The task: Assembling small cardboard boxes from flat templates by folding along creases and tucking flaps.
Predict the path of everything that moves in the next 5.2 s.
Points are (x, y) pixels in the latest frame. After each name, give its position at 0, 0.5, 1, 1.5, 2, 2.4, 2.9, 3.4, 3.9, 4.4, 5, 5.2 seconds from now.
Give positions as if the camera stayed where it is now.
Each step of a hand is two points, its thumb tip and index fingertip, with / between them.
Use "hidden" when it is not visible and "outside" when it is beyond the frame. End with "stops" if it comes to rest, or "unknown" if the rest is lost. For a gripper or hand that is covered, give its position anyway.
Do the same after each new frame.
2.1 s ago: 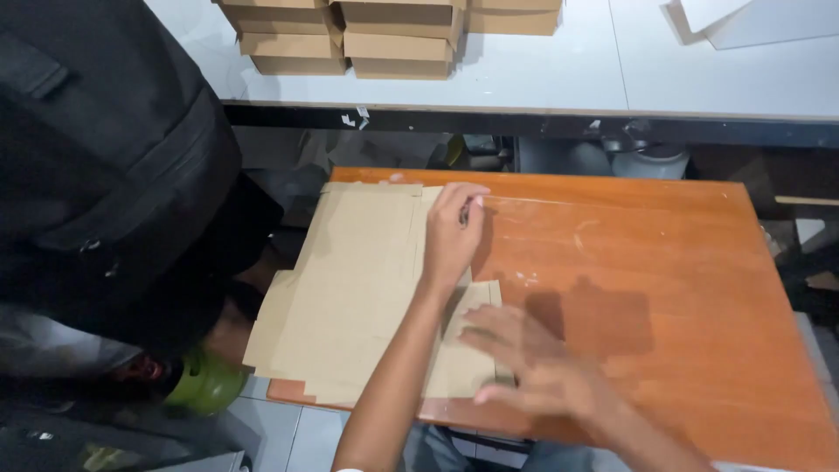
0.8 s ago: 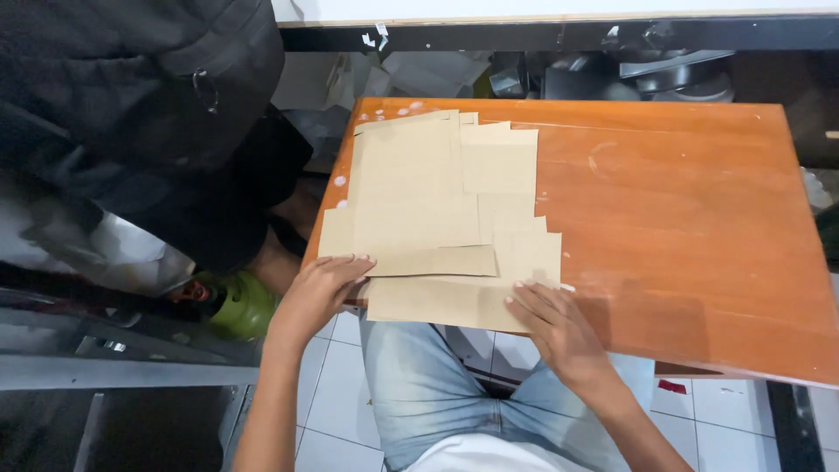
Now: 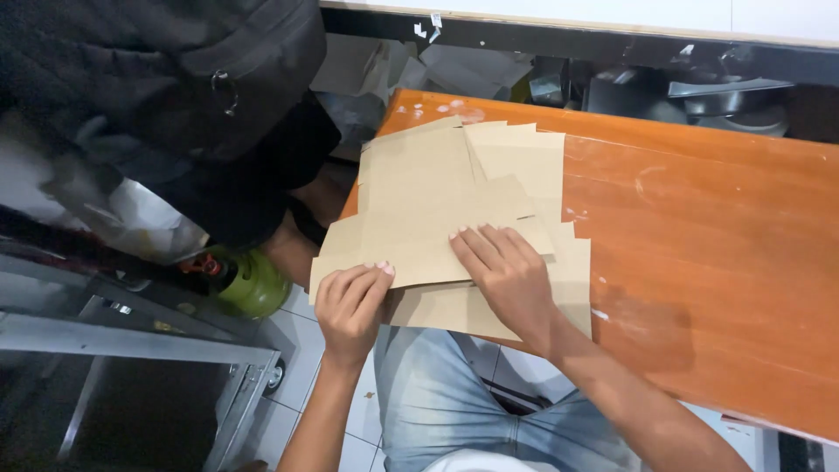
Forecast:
brown cardboard box template: (426, 220) (482, 243) (516, 228) (643, 262) (639, 253) (637, 254) (670, 262) (670, 253) (670, 250) (669, 248) stops
stack of flat cardboard templates: (478, 256) (478, 256) (478, 256) (478, 256) (478, 256) (478, 256) (470, 234) (454, 222) stops
left hand: (391, 271)/(395, 276) (455, 327)/(455, 329) (493, 283)/(496, 296) (557, 315)/(561, 318) (580, 267)/(563, 267) (582, 287)/(593, 254) (519, 354)/(544, 308) (605, 341)/(627, 302) (614, 352)/(633, 308) (613, 353)/(633, 311) (620, 347)/(633, 307) (617, 338)/(626, 310)
right hand: (464, 253)/(453, 243) (546, 329)/(526, 308) (553, 319)/(545, 308) (674, 371)/(649, 332) (671, 312)/(665, 310) (640, 326)/(646, 290) (684, 314)/(675, 290) (676, 306)/(677, 280) (640, 340)/(639, 318) (641, 337)/(640, 316) (631, 335)/(637, 331) (615, 340)/(624, 332)

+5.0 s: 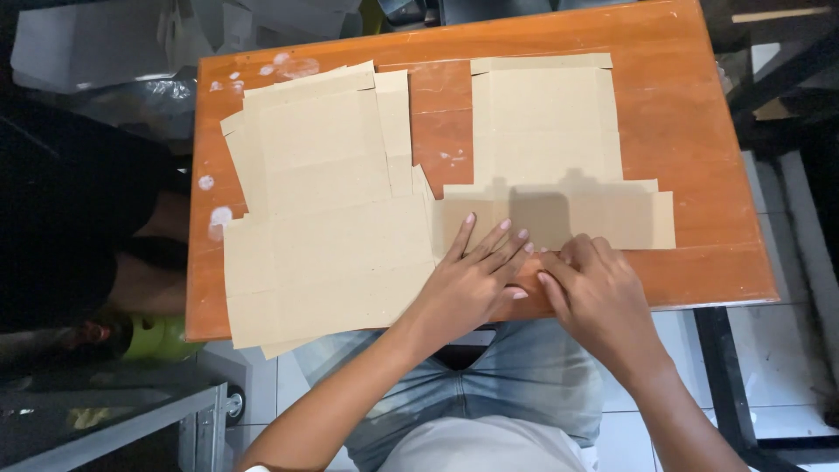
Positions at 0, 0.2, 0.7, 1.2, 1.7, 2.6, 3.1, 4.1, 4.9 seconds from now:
brown cardboard box template: (548, 170) (545, 171) (551, 172) (551, 168) (551, 167) (551, 168) (543, 198) (549, 194) (538, 158)
left hand: (529, 294)/(532, 247) (524, 286)/(527, 251) (520, 276)/(519, 263) (523, 251)/(526, 192) (520, 251)/(530, 196) (523, 252)/(528, 194) (500, 274)/(518, 285) (502, 220)/(529, 220) (517, 235)/(540, 215)
right hand: (537, 275)/(543, 266) (524, 285)/(532, 270) (539, 246)/(561, 250) (530, 251)/(561, 233) (566, 247)/(591, 245) (617, 254)/(676, 240) (574, 325)/(597, 273) (642, 236)/(625, 224) (570, 166)/(573, 107)

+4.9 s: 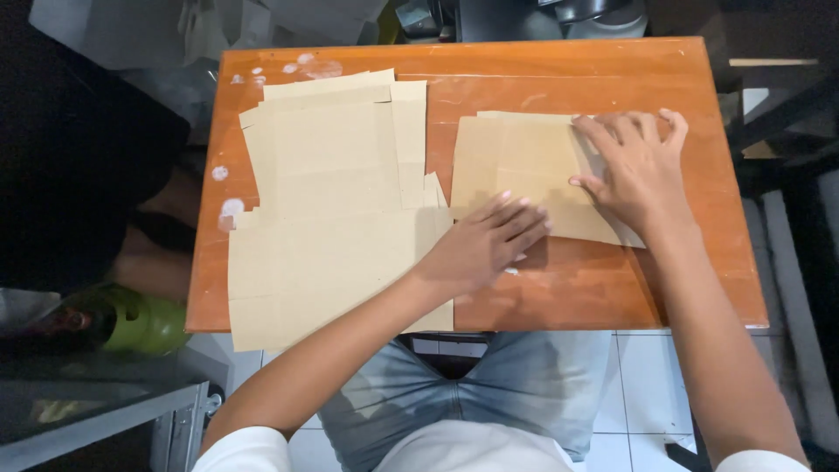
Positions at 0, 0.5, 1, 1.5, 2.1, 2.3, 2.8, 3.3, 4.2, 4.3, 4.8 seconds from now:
brown cardboard box template: (544, 177) (553, 185) (555, 183) (554, 183) (558, 175) (557, 172) (554, 181) (551, 184) (560, 194) (566, 195) (546, 264)
left hand: (520, 248)/(543, 231) (519, 276)/(530, 236) (521, 279)/(526, 236) (492, 227)/(502, 223) (492, 230)/(499, 211) (494, 229)/(498, 211) (496, 228)/(498, 216) (495, 228)/(496, 219) (513, 277)/(522, 253) (478, 265)/(484, 238) (530, 168)/(533, 122)
right hand: (572, 187)/(580, 132) (528, 283)/(544, 237) (518, 277)/(529, 243) (523, 239)/(537, 239) (493, 226)/(520, 220) (498, 210)/(523, 225) (565, 239)/(579, 236) (605, 246)/(627, 251) (561, 173)/(567, 138) (581, 181)/(593, 160) (561, 387)/(514, 350)

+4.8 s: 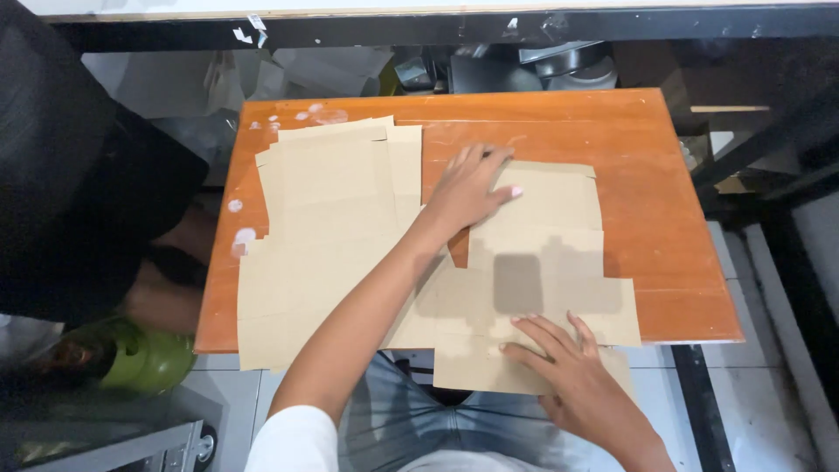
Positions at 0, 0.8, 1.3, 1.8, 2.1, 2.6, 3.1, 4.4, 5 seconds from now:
brown cardboard box template: (535, 278) (532, 258) (532, 254) (534, 256) (538, 259) (534, 264) (535, 262) (535, 262) (526, 268)
left hand: (517, 192)/(517, 153) (505, 174)/(493, 149) (502, 172)/(488, 140) (498, 161)/(493, 141) (496, 160)/(500, 153) (504, 167)/(512, 161) (511, 182)/(511, 153) (511, 184)/(495, 151) (542, 189)/(539, 156)
right hand: (556, 398)/(509, 359) (538, 314)/(518, 291) (530, 162)/(526, 136) (532, 157)/(535, 146) (538, 163)/(531, 155) (540, 179)/(532, 171) (524, 183)/(521, 162) (589, 201)/(565, 164) (555, 194)/(560, 188)

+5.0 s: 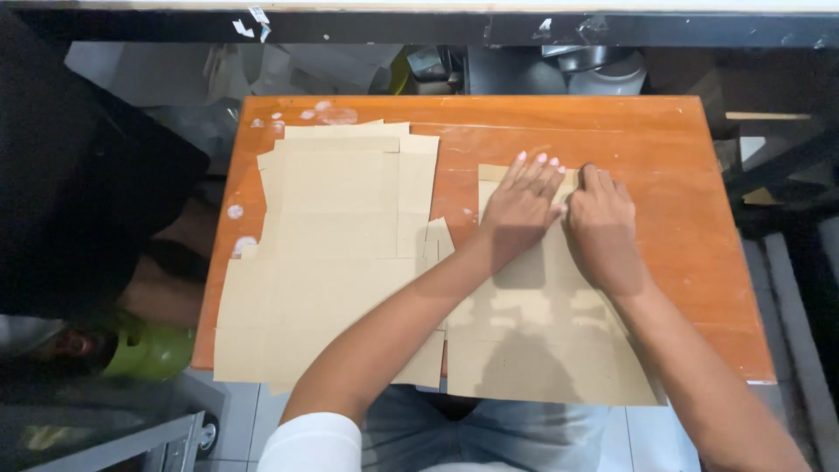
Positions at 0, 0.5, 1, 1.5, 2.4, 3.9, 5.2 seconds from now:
left hand: (563, 206)/(561, 168) (509, 196)/(498, 173) (540, 230)/(539, 225) (548, 286)/(543, 244) (537, 250)/(541, 209) (530, 264)/(518, 206) (517, 239)/(510, 209)
right hand: (576, 211)/(582, 205) (586, 200)/(584, 196) (557, 177)/(553, 155) (577, 194)/(566, 176) (566, 281)/(560, 248) (546, 243)/(542, 219) (580, 249)/(580, 219)

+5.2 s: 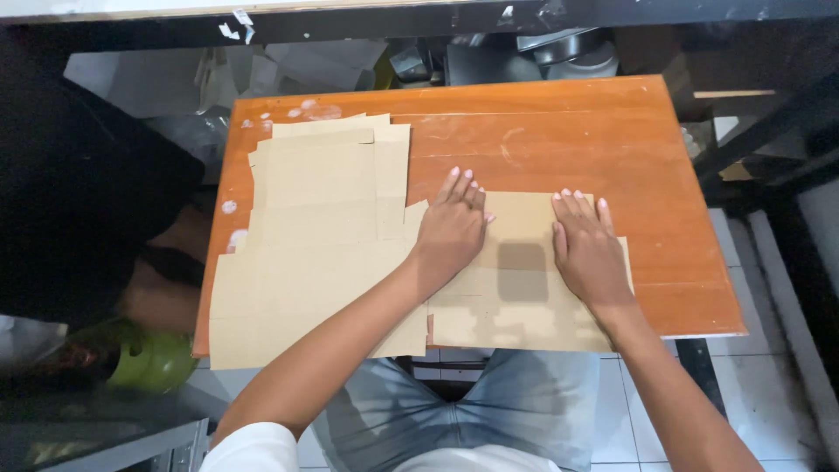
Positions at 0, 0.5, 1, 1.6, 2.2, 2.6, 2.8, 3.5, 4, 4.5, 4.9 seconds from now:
brown cardboard box template: (527, 271) (536, 273) (535, 272) (528, 256) (528, 239) (541, 271) (525, 271) (524, 274) (525, 278) (531, 271) (511, 221)
left hand: (497, 219)/(490, 193) (528, 248)/(521, 201) (500, 249)/(520, 204) (485, 170)/(496, 132) (488, 197)/(480, 216) (463, 265)/(509, 239) (473, 290)/(512, 238) (508, 248)/(496, 208) (489, 341)/(489, 262) (507, 287)/(524, 285) (478, 100)/(466, 33)
right hand: (557, 225)/(556, 197) (563, 226)/(556, 198) (553, 262)/(560, 230) (517, 269)/(519, 247) (518, 263)/(520, 238) (651, 230)/(635, 223) (573, 230)/(576, 202) (526, 236)/(523, 207) (568, 233)/(558, 209) (716, 224)/(656, 193) (551, 276)/(552, 239)

